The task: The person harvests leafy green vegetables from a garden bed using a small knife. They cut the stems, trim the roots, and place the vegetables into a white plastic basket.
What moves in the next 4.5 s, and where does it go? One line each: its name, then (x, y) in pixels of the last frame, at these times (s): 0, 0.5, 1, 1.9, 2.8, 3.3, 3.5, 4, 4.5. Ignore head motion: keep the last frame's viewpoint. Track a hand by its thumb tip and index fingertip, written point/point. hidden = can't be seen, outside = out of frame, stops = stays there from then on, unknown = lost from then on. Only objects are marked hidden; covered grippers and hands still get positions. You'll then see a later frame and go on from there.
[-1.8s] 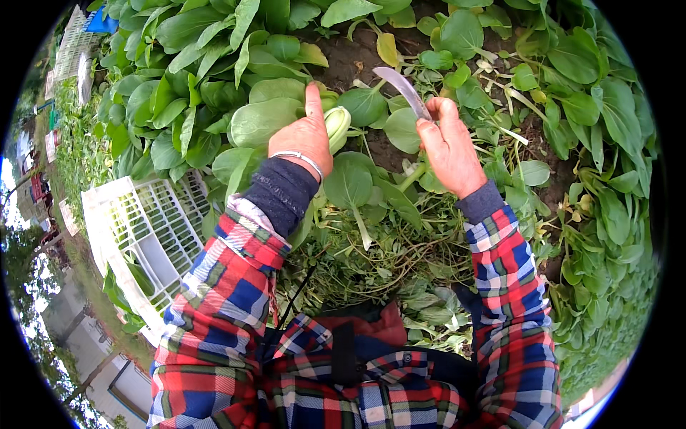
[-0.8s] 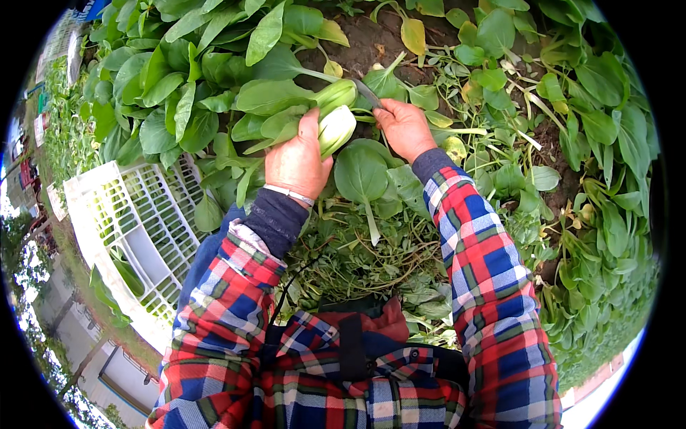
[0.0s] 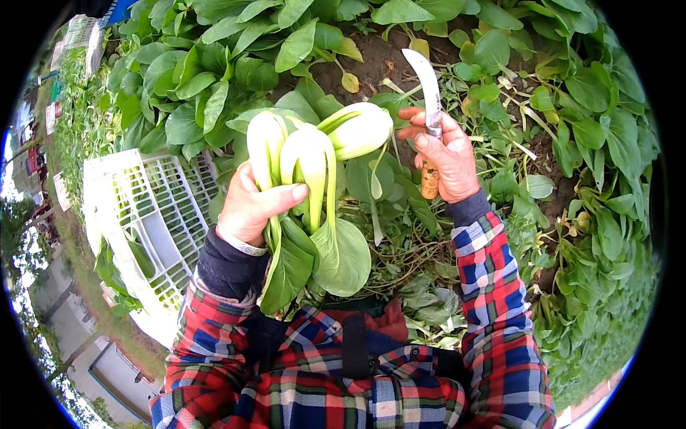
curved knife with wooden handle: (433, 121) (514, 300) outside outside (293, 416) (184, 367) (161, 355) (210, 354) (226, 327)
bunch of bok choy: (305, 193) (248, 366) outside outside (299, 404) (216, 398) (189, 378) (108, 309) (146, 276)
left hand: (306, 192)/(304, 154) (246, 398)/(213, 326) outside outside (229, 386)/(192, 392) (190, 388)/(177, 401) (165, 362)/(148, 364) (119, 303)/(118, 301) (152, 287)/(149, 287)
right hand: (417, 139)/(417, 117) (442, 335)/(449, 269) outside/(357, 428) outside (292, 419)/(291, 382) (204, 396)/(206, 370) (161, 383)/(168, 357) (192, 348)/(201, 335) (209, 313)/(218, 301)

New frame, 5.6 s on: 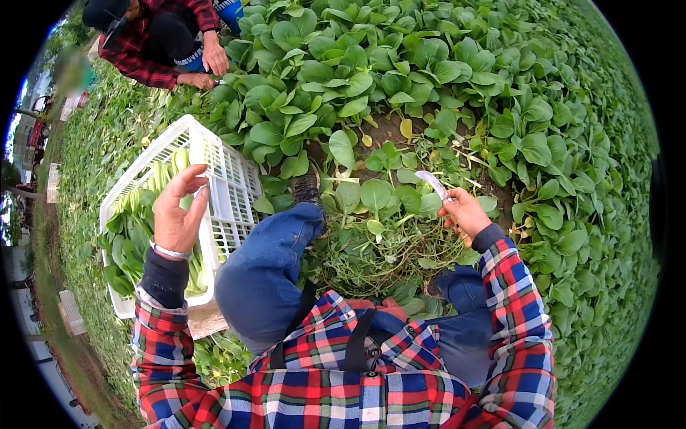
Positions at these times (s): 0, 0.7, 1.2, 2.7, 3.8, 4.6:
curved knife with wooden handle: (444, 195) (447, 124) hidden (425, 103) (423, 100) (441, 123)
bunch of bok choy: hidden (441, 80) (441, 80) (390, 74) (391, 80) (412, 110)
left hand: (204, 191)/(202, 166) (452, 142)/(455, 133) (455, 105)/(456, 100) (396, 89)/(397, 85) (393, 94)/(393, 92) (412, 115)/(413, 108)
right hand: (444, 201)/(442, 197) (445, 125)/(444, 125) (430, 107)/(428, 107) (422, 102)/(419, 103) (422, 102)/(418, 103) (443, 117)/(435, 124)

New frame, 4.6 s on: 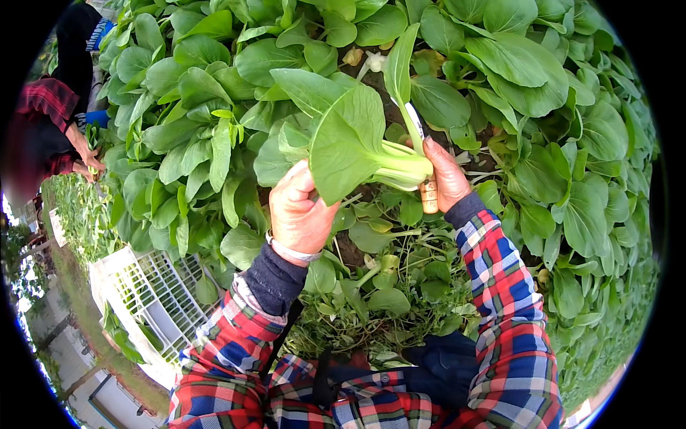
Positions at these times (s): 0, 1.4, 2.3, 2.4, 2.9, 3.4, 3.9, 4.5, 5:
curved knife with wooden handle: (422, 148) (372, 94) (355, 84) (355, 80) (356, 86) (347, 95) (389, 103) (441, 171) (451, 176)
bunch of bok choy: (354, 150) (291, 96) (282, 98) (287, 98) (285, 107) (287, 113) (307, 147) (357, 198) (376, 237)
left hand: (344, 184)/(344, 172) (320, 108)/(288, 60) (319, 113)/(282, 84) (323, 113)/(289, 90) (324, 119)/(293, 103) (324, 128)/(293, 112) (343, 190)/(313, 144) (404, 252)/(428, 218) (410, 251)/(412, 199)
right hand: (426, 139)/(411, 145) (372, 105)/(375, 100) (356, 91)/(354, 96) (354, 85)/(353, 90) (359, 93)/(354, 97) (349, 102)/(346, 105) (381, 104)/(377, 95) (434, 175)/(425, 168) (429, 185)/(434, 176)

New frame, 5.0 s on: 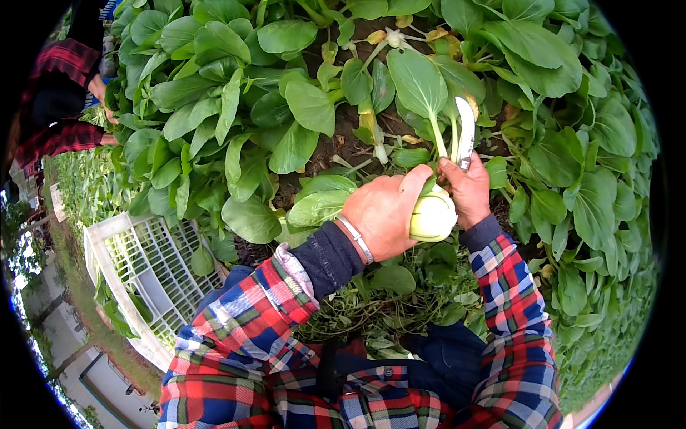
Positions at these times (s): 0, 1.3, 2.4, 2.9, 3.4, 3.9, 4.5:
curved knife with wooden handle: (464, 156) (373, 99) (423, 116) (457, 115) (510, 364) outside outside
bunch of bok choy: (386, 209) (303, 133) (280, 192) (357, 178) (309, 396) outside outside
left hand: (422, 224)/(429, 168) (319, 155)/(299, 113) (267, 189)/(288, 167) (362, 222)/(359, 156) (291, 411)/(340, 339) outside/(200, 418) outside
right hand: (442, 162)/(447, 155) (373, 107)/(372, 108) (405, 122)/(409, 124) (432, 120)/(436, 113) (438, 402)/(469, 306) outside outside

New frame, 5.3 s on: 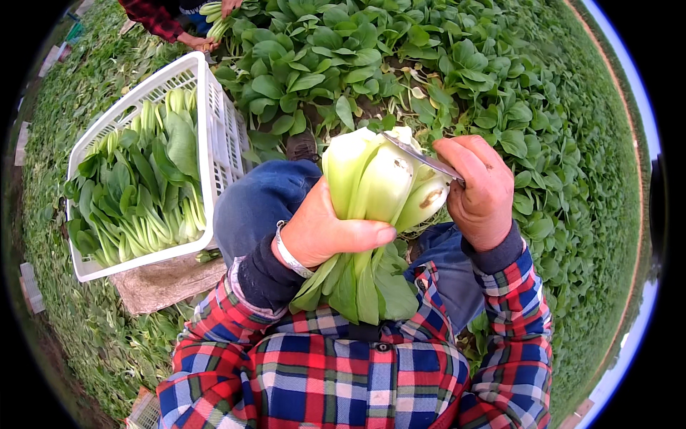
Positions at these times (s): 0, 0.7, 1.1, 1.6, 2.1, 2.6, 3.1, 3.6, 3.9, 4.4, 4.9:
curved knife with wooden handle: (439, 168) (452, 128) (381, 93) (331, 172) (300, 178) (273, 184) (319, 148) (318, 138) (346, 138) (415, 130) (412, 125)
bunch of bok choy: (370, 220) (337, 215) (321, 206) (293, 191) (294, 193) (124, 174) (77, 218) (92, 235) (88, 232) hidden hidden
left hand: (394, 245)/(393, 164) (333, 211)/(364, 148) (310, 162)/(356, 134) (278, 141)/(289, 124) (238, 191)/(208, 143) (106, 185)/(100, 163) (87, 239)/(75, 245) (97, 246)/(98, 248) (102, 243)/(84, 245) (237, 114)/(238, 92) (382, 106)/(387, 94)
right hand: (448, 168)/(443, 146) (424, 151)/(412, 125) (353, 86)/(357, 107) (309, 208)/(327, 135) (297, 209)/(296, 168) (261, 147)/(245, 169) (311, 131)/(300, 140) (308, 126)/(306, 131) (338, 133)/(337, 128) (413, 128)/(411, 124) (411, 122)/(410, 121)

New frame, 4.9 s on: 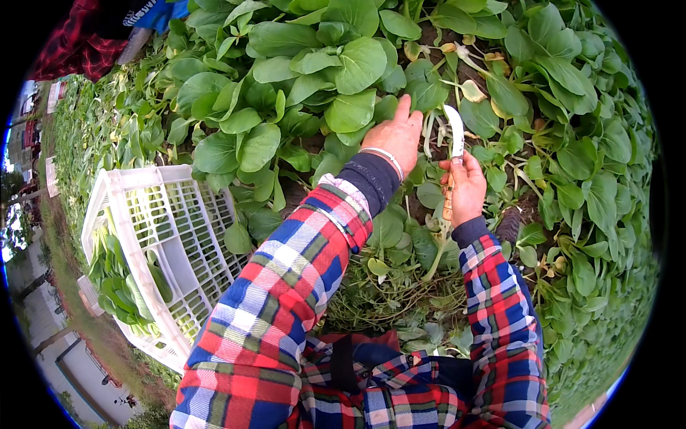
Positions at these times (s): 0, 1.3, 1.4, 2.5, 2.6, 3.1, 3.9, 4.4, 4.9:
curved knife with wooden handle: (456, 161) (363, 85) (362, 85) (351, 101) (360, 103) (437, 127) (425, 130) (374, 121) (378, 132)
bunch of bok choy: (338, 80) (285, 89) (286, 92) (301, 115) (306, 118) (361, 162) (360, 161) (292, 158) (306, 163)
left hand: (403, 137)/(413, 110) (300, 82)/(288, 64) (299, 84)/(288, 67) (305, 114)/(302, 104) (302, 118)/(298, 108) (379, 199)/(383, 160) (379, 161)/(369, 103) (313, 162)/(303, 111) (328, 165)/(329, 129)
right hand: (455, 158)/(453, 150) (363, 93)/(367, 84) (363, 94)/(367, 85) (350, 105)/(352, 97) (354, 104)/(355, 98) (435, 128)/(429, 120) (427, 135)/(422, 130) (376, 133)/(379, 126) (381, 145)/(383, 140)

